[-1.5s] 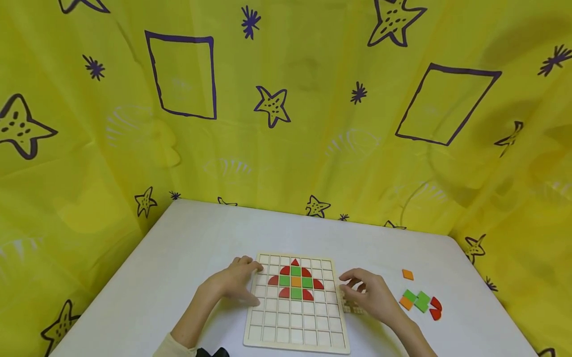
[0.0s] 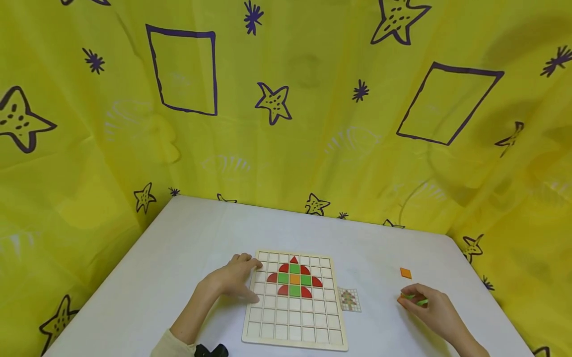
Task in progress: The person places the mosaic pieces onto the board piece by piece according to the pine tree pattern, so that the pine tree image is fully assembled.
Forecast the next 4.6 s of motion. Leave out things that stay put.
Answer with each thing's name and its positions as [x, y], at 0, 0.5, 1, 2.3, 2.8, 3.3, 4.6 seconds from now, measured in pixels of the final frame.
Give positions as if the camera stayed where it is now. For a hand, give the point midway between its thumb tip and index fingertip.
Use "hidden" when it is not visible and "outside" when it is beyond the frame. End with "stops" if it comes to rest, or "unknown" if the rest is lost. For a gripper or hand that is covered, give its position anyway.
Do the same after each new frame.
orange square mosaic piece: [399, 299] [402, 299] [395, 300] [360, 290] [341, 292] [321, 299] [294, 303]
right hand: [405, 300] [406, 305] [401, 304] [364, 295] [346, 296] [327, 304] [301, 310]

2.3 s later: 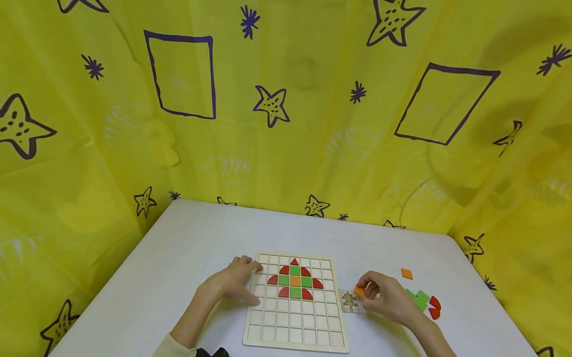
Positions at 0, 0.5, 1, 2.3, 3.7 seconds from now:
orange square mosaic piece: [360, 292] [341, 293] [322, 300] [294, 305] [295, 306]
right hand: [364, 296] [347, 298] [328, 305] [301, 312] [356, 304]

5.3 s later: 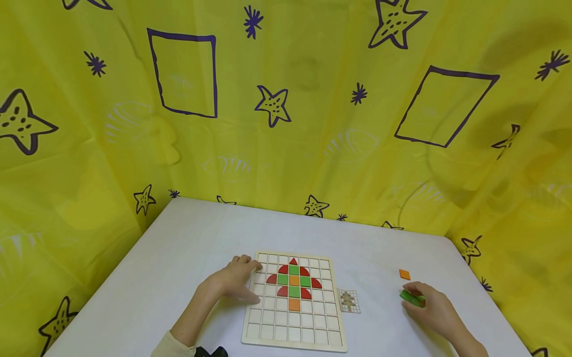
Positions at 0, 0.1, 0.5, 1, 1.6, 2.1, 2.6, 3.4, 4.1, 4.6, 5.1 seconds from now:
green square mosaic piece: [406, 296] [406, 296] [406, 294] [391, 295] [368, 294] [350, 295] [335, 297] [313, 304] [306, 306] stops
right hand: [408, 298] [409, 298] [410, 296] [397, 299] [372, 296] [354, 298] [338, 299] [315, 308] [310, 310] [327, 306] [351, 303]

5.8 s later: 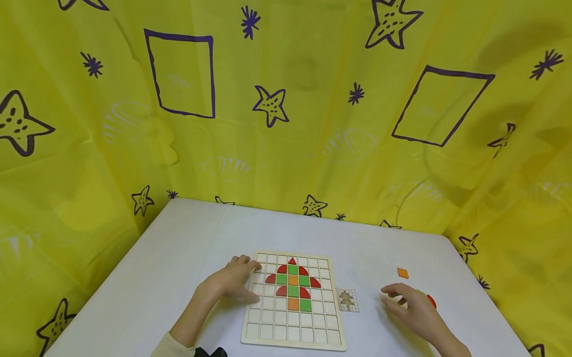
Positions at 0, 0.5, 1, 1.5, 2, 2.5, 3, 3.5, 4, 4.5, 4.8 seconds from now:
green square mosaic piece: [416, 303] [416, 303] [415, 304] [413, 303] [407, 305] [386, 301] [368, 298] [346, 296] [330, 297] [308, 301] [297, 305]
right hand: [386, 298] [406, 302] [416, 308] [415, 307] [407, 306] [387, 303] [368, 300] [348, 299] [331, 301] [310, 305] [299, 308]

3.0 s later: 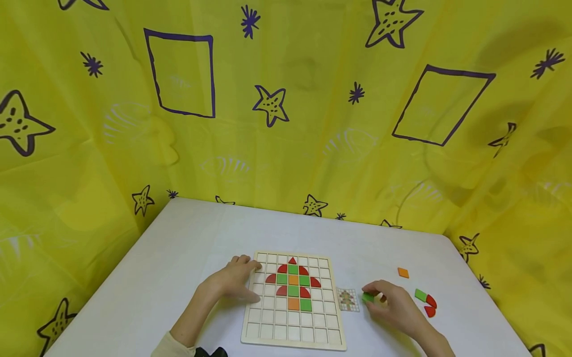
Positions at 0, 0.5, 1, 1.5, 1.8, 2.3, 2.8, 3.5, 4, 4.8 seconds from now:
green square mosaic piece: [368, 297] [346, 296] [330, 297] [309, 301] [298, 304] [284, 304] stops
right hand: [369, 300] [348, 299] [331, 301] [310, 305] [299, 308] [286, 308] [281, 308] [308, 308] [331, 303] [374, 290]

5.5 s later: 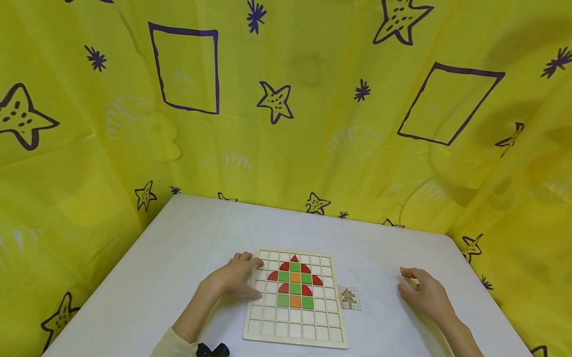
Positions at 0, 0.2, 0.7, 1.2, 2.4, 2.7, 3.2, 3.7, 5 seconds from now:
green square mosaic piece: [423, 295] [423, 295] [423, 293] [421, 294] [363, 287] [348, 291] [323, 304] [303, 314] [296, 315]
right hand: [406, 281] [414, 284] [423, 293] [421, 295] [365, 290] [350, 293] [324, 307] [303, 319] [324, 302]

